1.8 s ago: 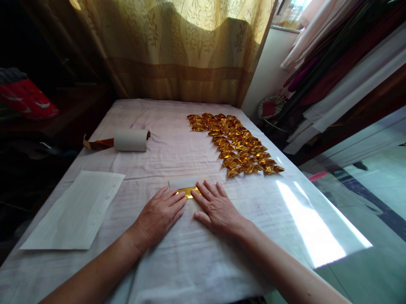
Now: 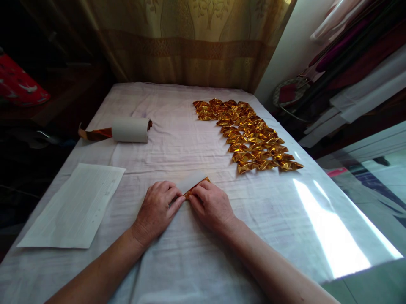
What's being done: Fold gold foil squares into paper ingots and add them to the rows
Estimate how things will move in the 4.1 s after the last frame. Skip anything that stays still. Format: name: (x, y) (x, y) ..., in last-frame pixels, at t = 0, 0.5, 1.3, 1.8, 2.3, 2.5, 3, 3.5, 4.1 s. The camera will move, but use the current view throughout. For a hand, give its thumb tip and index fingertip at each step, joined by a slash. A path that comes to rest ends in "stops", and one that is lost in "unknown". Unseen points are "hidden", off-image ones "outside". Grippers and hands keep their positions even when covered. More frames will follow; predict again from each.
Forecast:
gold foil paper piece: (188, 187) (187, 187) (189, 187) (190, 186) (198, 188) (197, 185) (191, 187) stops
left hand: (183, 196)/(180, 199) (183, 195)/(179, 199) (180, 195)/(178, 195) (188, 194)/(185, 191) (195, 194)/(190, 195) (189, 188)/(188, 192) (184, 204)/(193, 193) (188, 207)/(195, 194) (188, 207)/(196, 194)
right hand: (190, 194)/(191, 198) (191, 193)/(192, 196) (194, 196)/(193, 200) (194, 196)/(192, 199) (209, 193)/(198, 188) (207, 188)/(198, 184) (199, 199)/(194, 199) (200, 190)/(201, 194) (199, 188)/(201, 191)

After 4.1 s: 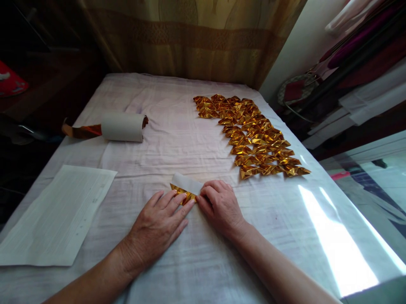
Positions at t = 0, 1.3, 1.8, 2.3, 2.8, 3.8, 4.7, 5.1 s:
gold foil paper piece: (188, 190) (188, 191) (195, 197) (191, 200) (191, 198) (187, 194) stops
left hand: (186, 217)/(195, 202) (187, 220)/(192, 204) (190, 214)/(198, 202) (186, 207)/(185, 202) (179, 205)/(183, 203) (176, 199)/(176, 195) (176, 200)/(182, 192) (179, 208)/(184, 192)
right hand: (198, 195)/(201, 198) (199, 199)/(194, 200) (202, 204)/(196, 197) (197, 207)/(194, 194) (199, 201)/(195, 197) (197, 189)/(198, 188) (195, 209)/(194, 185) (192, 211)/(193, 185)

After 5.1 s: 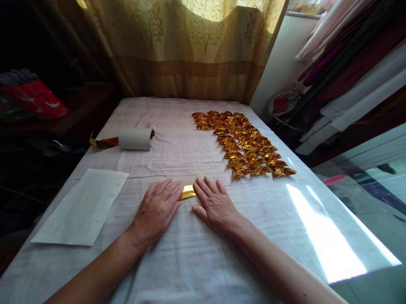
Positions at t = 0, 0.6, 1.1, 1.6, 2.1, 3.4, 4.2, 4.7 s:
left hand: (179, 202)/(184, 190) (178, 218)/(181, 198) (179, 216)/(183, 197) (183, 198)/(183, 193) (185, 190)/(189, 191) (183, 199)/(188, 198) (186, 204)/(183, 206) (187, 205)/(184, 205)
right hand: (191, 207)/(192, 185) (191, 206)/(192, 185) (186, 210)/(185, 189) (199, 203)/(197, 187) (202, 196)/(199, 197) (191, 204)/(188, 204) (192, 201)/(192, 203) (191, 200)/(192, 202)

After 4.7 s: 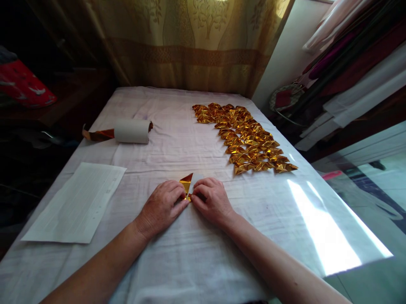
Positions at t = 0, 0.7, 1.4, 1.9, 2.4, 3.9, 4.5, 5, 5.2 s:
gold foil paper piece: (190, 187) (190, 188) (191, 187) (189, 185) (187, 182) stops
left hand: (189, 200)/(185, 200) (188, 200)/(184, 201) (185, 199)/(185, 199) (178, 196)/(184, 198) (175, 190)/(179, 193) (183, 203)/(189, 192) (180, 208)/(191, 188) stops
right hand: (193, 195)/(193, 197) (196, 193)/(192, 193) (206, 185)/(199, 180) (203, 186)/(196, 178) (203, 188)/(192, 179) (195, 191)/(190, 189) (193, 184)/(194, 185) (197, 183)/(194, 181) (198, 182)/(196, 179)

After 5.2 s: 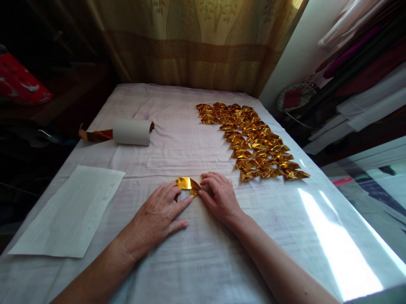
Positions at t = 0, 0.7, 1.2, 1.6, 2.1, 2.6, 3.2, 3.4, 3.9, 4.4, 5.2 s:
left hand: (184, 221)/(194, 197) (185, 220)/(193, 197) (180, 218)/(191, 203) (179, 215)/(191, 205) (183, 201)/(190, 198) (181, 199)/(184, 185) (174, 194)/(176, 193) (175, 193)/(175, 194) (174, 190)/(175, 186) (174, 192)/(183, 185) (172, 193)/(180, 186)
right hand: (201, 190)/(200, 185) (197, 191)/(198, 185) (203, 189)/(197, 184) (198, 191)/(191, 188) (192, 200)/(188, 189) (193, 195)/(189, 189) (194, 192)/(189, 190) (195, 191)/(193, 191) (195, 185)/(196, 190) (195, 183)/(190, 177) (193, 201)/(192, 181)

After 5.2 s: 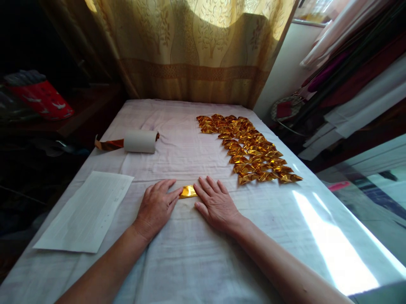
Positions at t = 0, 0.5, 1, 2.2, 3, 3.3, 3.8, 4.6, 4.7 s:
gold foil paper piece: (188, 192) (185, 192) (184, 193) (186, 189) (187, 161) (185, 157) stops
left hand: (176, 196)/(183, 189) (175, 195)/(182, 188) (164, 199)/(170, 191) (176, 193)/(177, 193) (180, 163)/(180, 164) (176, 160)/(177, 160) stops
right hand: (195, 203)/(194, 185) (185, 216)/(182, 194) (193, 214)/(191, 193) (195, 193)/(190, 188) (196, 158)/(191, 160) (194, 157)/(188, 154) (193, 156)/(191, 153) (193, 157)/(189, 157) (194, 157)/(189, 157)

